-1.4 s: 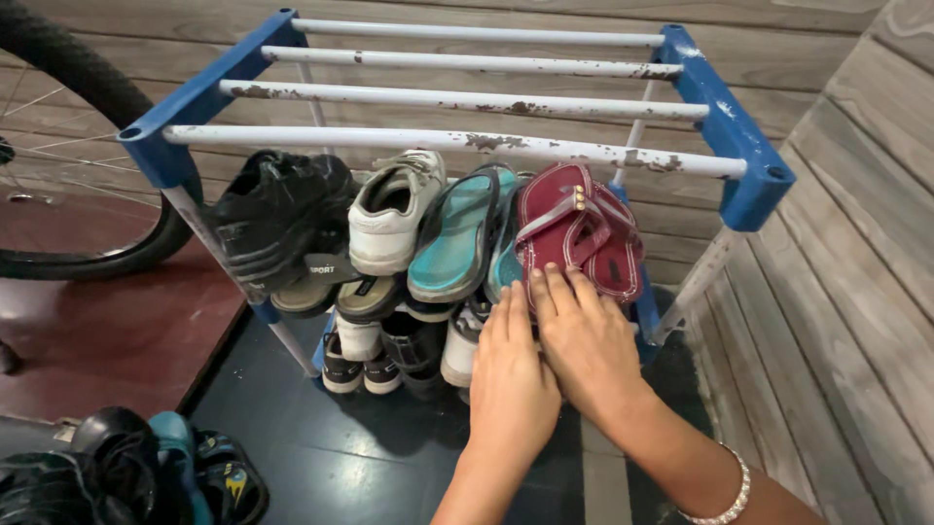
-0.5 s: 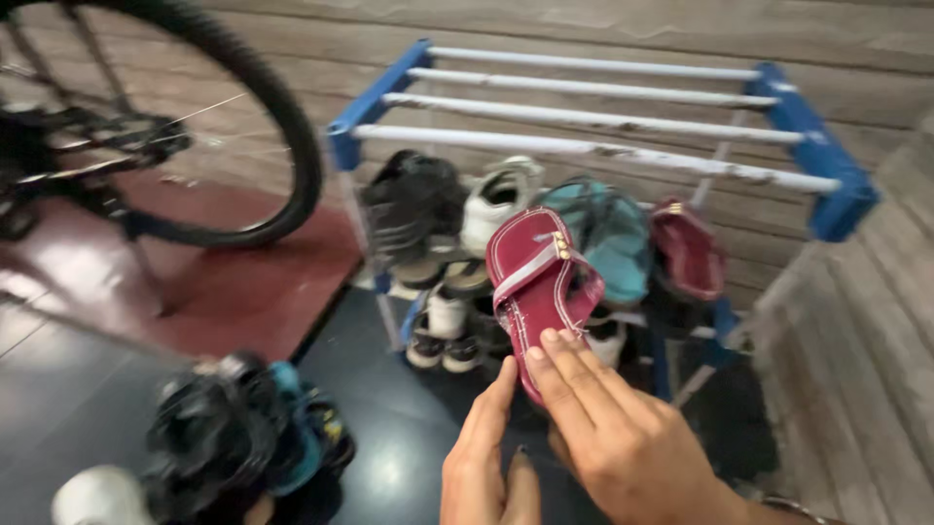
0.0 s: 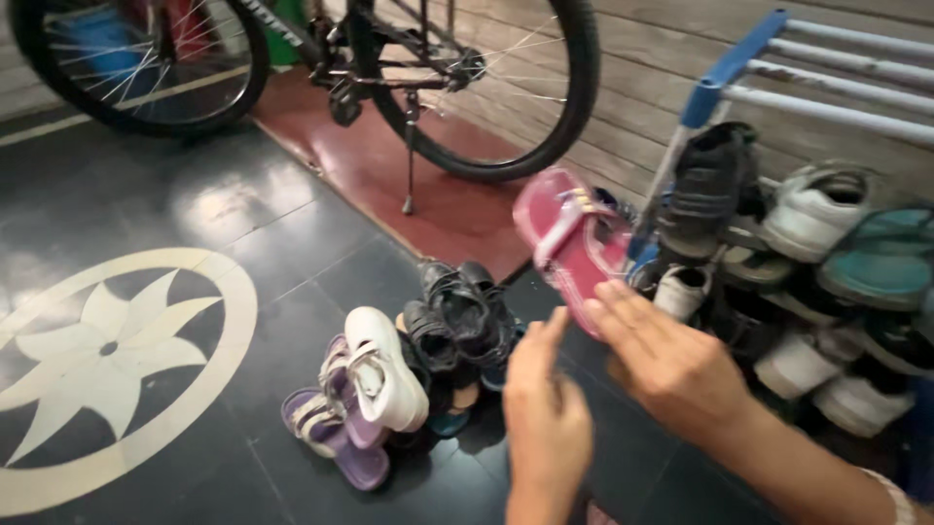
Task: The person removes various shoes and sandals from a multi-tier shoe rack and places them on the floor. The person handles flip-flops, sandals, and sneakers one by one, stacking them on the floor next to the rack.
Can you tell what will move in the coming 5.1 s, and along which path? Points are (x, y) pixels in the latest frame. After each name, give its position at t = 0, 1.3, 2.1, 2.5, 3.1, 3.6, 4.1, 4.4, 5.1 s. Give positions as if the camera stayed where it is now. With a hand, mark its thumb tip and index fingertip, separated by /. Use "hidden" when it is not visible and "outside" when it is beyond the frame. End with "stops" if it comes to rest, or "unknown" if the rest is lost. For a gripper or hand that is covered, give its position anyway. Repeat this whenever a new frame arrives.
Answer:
maroon thong sandal: (572, 248) (405, 342) stops
maroon thong sandal: outside outside outside outside outside (721, 267) (415, 304) (398, 346) (397, 345)
left hand: (558, 376)/(557, 309) (467, 416)/(438, 365) (929, 450)/outside outside outside (740, 431)/(730, 341) (403, 389)/(371, 343) (407, 409)/(365, 374) (456, 413)/(421, 361)
right hand: (616, 351)/(599, 299) (540, 397)/(518, 364) outside outside outside (787, 390)/(767, 339) (444, 380)/(422, 348) (413, 410)/(403, 384) (478, 405)/(459, 368)

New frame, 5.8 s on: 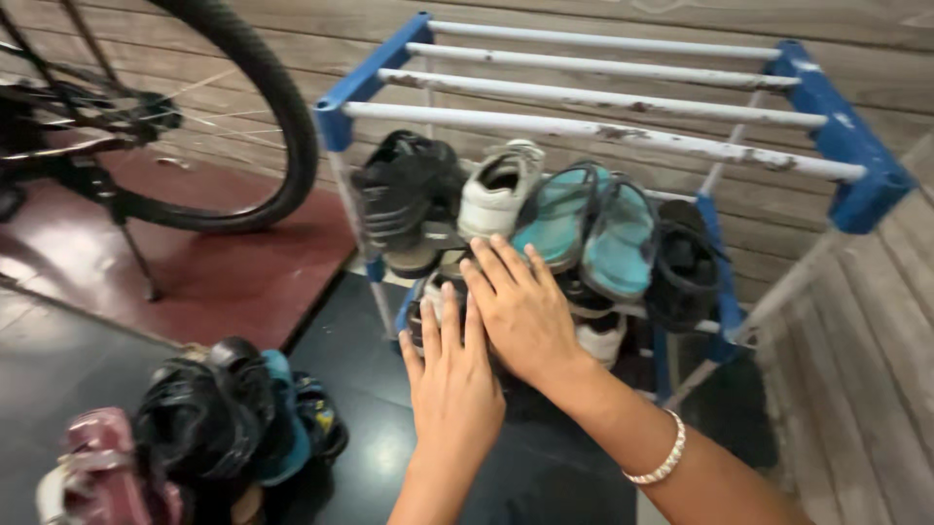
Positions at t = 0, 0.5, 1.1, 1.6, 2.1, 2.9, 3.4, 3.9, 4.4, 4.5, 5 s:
teal and grey flip-flop: (559, 216) (559, 216) (561, 205) (558, 208) (483, 301) (288, 377) (346, 380) (352, 391) stops
left hand: (481, 359)/(468, 292) (528, 311)/(498, 256) (545, 316)/(519, 253) (536, 328)/(504, 267) (484, 478)/(435, 377) (350, 482)/(307, 437) (371, 464)/(346, 419) (370, 469)/(351, 436) (365, 463)/(344, 426) (368, 459)/(343, 416) (478, 362)/(442, 300)
right hand: (478, 301)/(469, 259) (533, 269)/(528, 243) (555, 253)/(551, 230) (558, 280)/(548, 247) (539, 443)/(482, 397) (362, 408)/(326, 398) (394, 413)/(371, 399) (381, 455)/(370, 437) (376, 453)/(359, 412) (372, 435)/(354, 398) (476, 317)/(461, 258)

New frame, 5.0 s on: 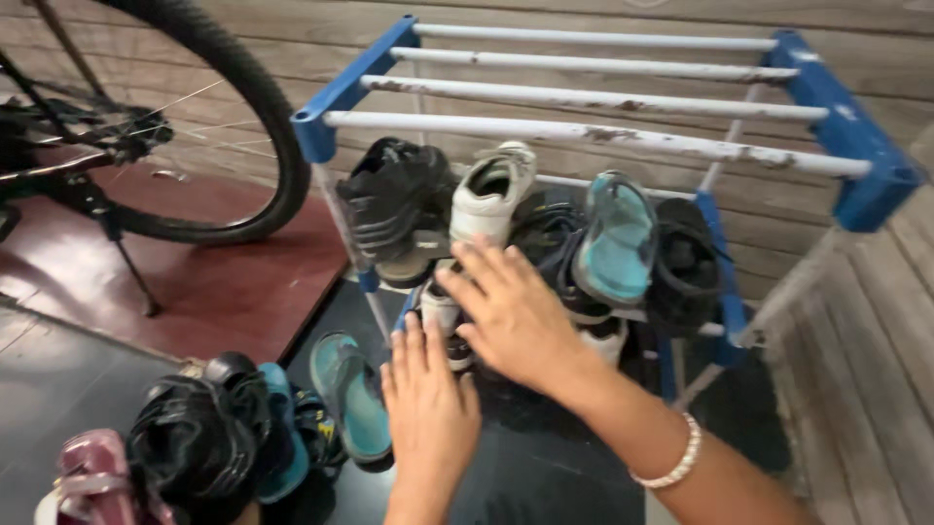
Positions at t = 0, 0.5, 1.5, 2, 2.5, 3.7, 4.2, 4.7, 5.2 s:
teal and grey flip-flop: (616, 238) (631, 237) (635, 256) (582, 321) (372, 439) (327, 416) (343, 415) stops
left hand: (466, 377)/(427, 313) (606, 353)/(588, 283) (617, 370)/(589, 295) (525, 449)/(504, 351) outside/(326, 501) (333, 498)/(314, 457) (412, 458)/(385, 395) (612, 366)/(593, 302) (686, 364)/(673, 300)
right hand: (461, 331)/(444, 271) (612, 320)/(613, 251) (623, 310)/(618, 264) (606, 429)/(578, 349) outside/(389, 495) (359, 482)/(340, 454) (433, 419)/(406, 386) (609, 343)/(608, 284) (700, 324)/(696, 289)

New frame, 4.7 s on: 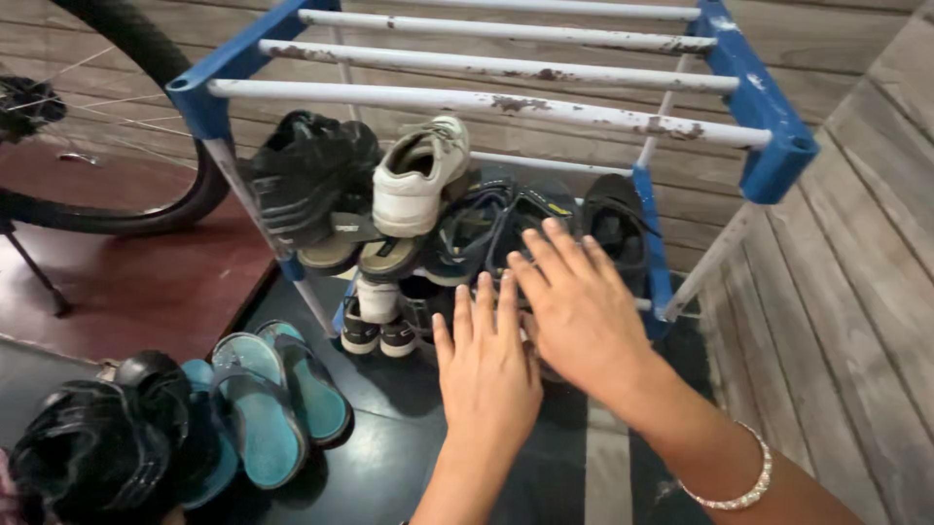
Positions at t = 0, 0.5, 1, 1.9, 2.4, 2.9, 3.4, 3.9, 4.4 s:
black strap school shoe: (617, 230) (617, 230) (631, 232) (429, 324) (204, 401) (210, 430) (246, 421) (243, 419) (247, 399)
left hand: (525, 340)/(502, 274) (606, 333)/(591, 270) (620, 351)/(602, 279) (458, 489)/(392, 395) (284, 520)/(204, 477) outside/(228, 479) outside/(263, 483) outside/(267, 481) (418, 409)/(395, 351)
right hand: (520, 316)/(517, 254) (621, 293)/(617, 257) (617, 278)/(623, 272) (452, 503)/(448, 476) outside/(237, 511) (258, 501)/(250, 496) (294, 499)/(294, 493) (303, 499)/(301, 491) (417, 382)/(413, 354)

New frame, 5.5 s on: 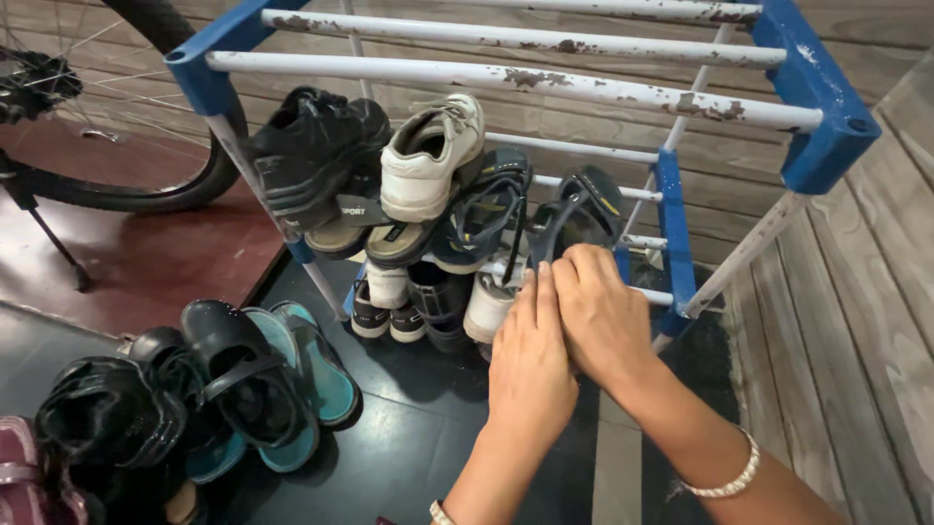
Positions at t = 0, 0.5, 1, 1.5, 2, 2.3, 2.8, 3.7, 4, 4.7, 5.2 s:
dark sport sandal with yellow marks: (576, 226) (450, 281) (57, 358) (145, 372) (168, 364) (170, 375) stops
white velcro sneaker: (430, 157) (430, 157) (430, 157) (430, 157) (430, 157) (430, 157) (430, 157) (434, 142) (449, 132) (451, 178) (305, 283)
left hand: (555, 346)/(538, 269) (451, 468)/(419, 379) outside/(37, 469) (159, 495)/(109, 444) (194, 498)/(158, 451) (204, 495)/(158, 455) (287, 450)/(243, 385) (456, 266)/(421, 190) (459, 260)/(424, 188) (459, 329)/(421, 235) (316, 506)/(254, 411)
right hand: (553, 289)/(558, 277) (458, 418)/(457, 393) (154, 462)/(125, 443) (208, 443)/(188, 432) (208, 454)/(171, 429) (191, 486)/(158, 444) (267, 388)/(235, 334) (443, 188)/(437, 118) (446, 185)/(450, 141) (447, 229)/(463, 203) (300, 366)/(290, 333)

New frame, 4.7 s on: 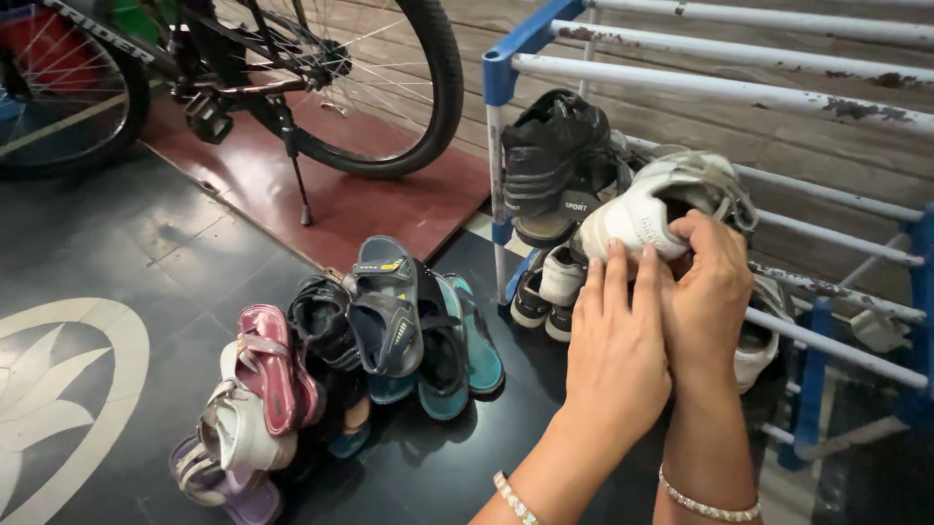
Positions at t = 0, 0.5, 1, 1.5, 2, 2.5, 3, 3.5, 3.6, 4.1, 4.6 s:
white velcro sneaker: (664, 209) (533, 267) (400, 312) (241, 351) (231, 356) (258, 370) stops
black lace-up sneaker: (553, 150) (553, 150) (553, 150) (553, 150) (553, 150) (553, 150) (553, 150) (553, 150) (553, 150) (550, 167) (544, 182)
left hand: (651, 336)/(643, 249) (516, 431)/(502, 343) (380, 427)/(366, 385) (254, 439)/(217, 404) (276, 438)/(231, 404) (289, 440)/(237, 396) (454, 455)/(431, 381) (539, 336)/(521, 270) (536, 320)/(515, 254) (531, 245)/(507, 191) (512, 281)/(514, 230)
right hand: (652, 251)/(677, 231) (526, 324)/(530, 297) (427, 384)/(412, 360) (288, 407)/(261, 403) (273, 422)/(248, 404) (299, 436)/(259, 392) (461, 387)/(427, 328) (565, 307)/(564, 256) (558, 297)/(558, 246) (543, 238)/(547, 180) (529, 229)/(542, 166)

